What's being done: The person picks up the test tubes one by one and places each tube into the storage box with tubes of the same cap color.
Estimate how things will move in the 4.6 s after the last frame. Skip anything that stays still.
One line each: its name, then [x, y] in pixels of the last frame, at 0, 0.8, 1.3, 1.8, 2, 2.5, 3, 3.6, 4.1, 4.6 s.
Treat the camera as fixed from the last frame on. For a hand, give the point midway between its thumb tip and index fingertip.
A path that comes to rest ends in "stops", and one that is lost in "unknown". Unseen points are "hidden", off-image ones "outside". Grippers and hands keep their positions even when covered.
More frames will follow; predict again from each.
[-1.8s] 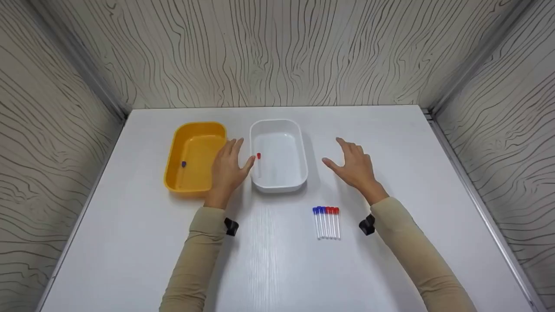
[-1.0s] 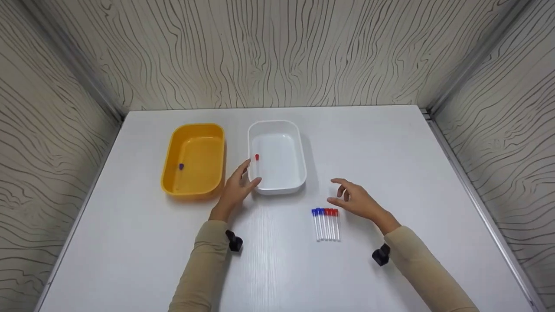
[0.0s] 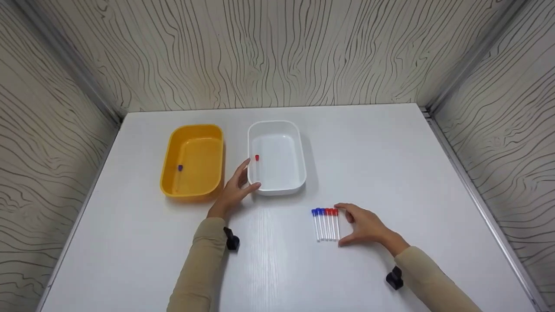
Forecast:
red-capped test tube: [336, 224] [339, 217] [325, 195] [310, 177] [305, 171] [300, 164] [297, 163] [261, 176] stops
right hand: [342, 232] [343, 225] [329, 203] [315, 185] [311, 179] [305, 171] [304, 170] [303, 170] [307, 172] [316, 182]

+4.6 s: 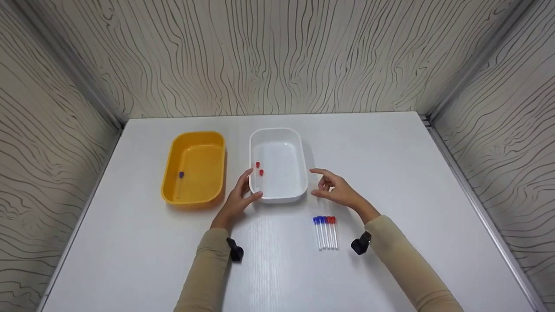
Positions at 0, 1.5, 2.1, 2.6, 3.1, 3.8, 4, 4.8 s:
red-capped test tube: [335, 232] [335, 232] [335, 232] [336, 231] [336, 222] [321, 203] [318, 196] [306, 179]
right hand: [318, 190] [340, 238] [340, 240] [341, 239] [340, 230] [325, 210] [323, 204] [311, 186]

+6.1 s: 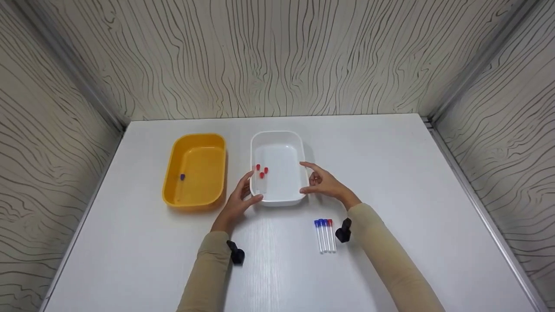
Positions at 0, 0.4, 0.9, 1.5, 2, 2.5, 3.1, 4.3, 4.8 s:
right hand: [307, 184] [310, 185] [318, 189] [327, 204] [333, 220] [338, 231] [341, 239] [338, 242] [337, 235]

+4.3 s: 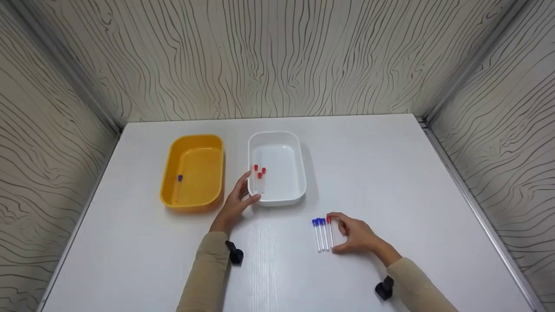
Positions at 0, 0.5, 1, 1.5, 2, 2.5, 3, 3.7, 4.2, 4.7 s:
red-capped test tube: [331, 234] [329, 227] [324, 212] [316, 200] [308, 191] [301, 181] [297, 178] [274, 176] stops
right hand: [335, 241] [334, 233] [329, 218] [320, 207] [313, 198] [307, 189] [305, 185] [305, 184] [308, 185] [314, 189]

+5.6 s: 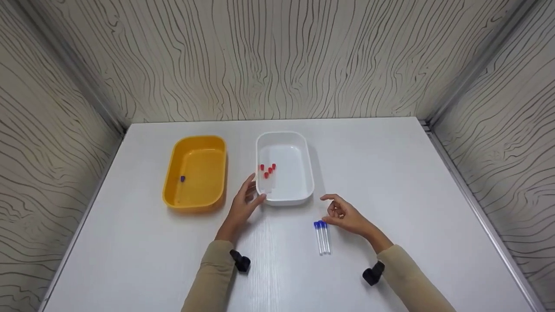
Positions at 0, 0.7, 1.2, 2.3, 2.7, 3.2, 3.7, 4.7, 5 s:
yellow storage box: [196, 173] [196, 173] [196, 173] [196, 173] [202, 172] [216, 173] [224, 172] stops
left hand: [267, 191] [237, 198] [190, 201] [179, 197] [187, 197] [202, 197] [211, 198] stops
right hand: [328, 217] [335, 228] [335, 229] [334, 241] [333, 243] [332, 244] [332, 244] [333, 240] [331, 237]

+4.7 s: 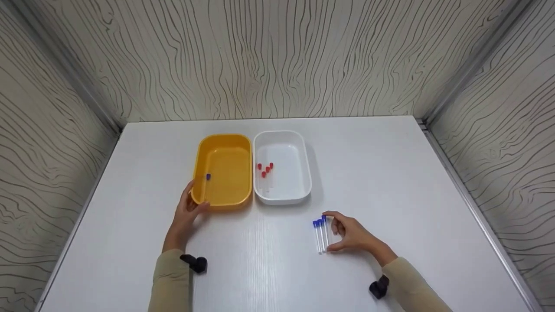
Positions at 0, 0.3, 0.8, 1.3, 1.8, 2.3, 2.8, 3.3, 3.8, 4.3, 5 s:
blue-capped test tube: [326, 232] [324, 230] [314, 222] [297, 217] [280, 209] [266, 199] [256, 190] [248, 184] [246, 182] [247, 182] [211, 193]
right hand: [331, 239] [329, 236] [319, 230] [302, 224] [285, 216] [272, 206] [261, 196] [253, 192] [251, 189] [252, 189] [257, 195]

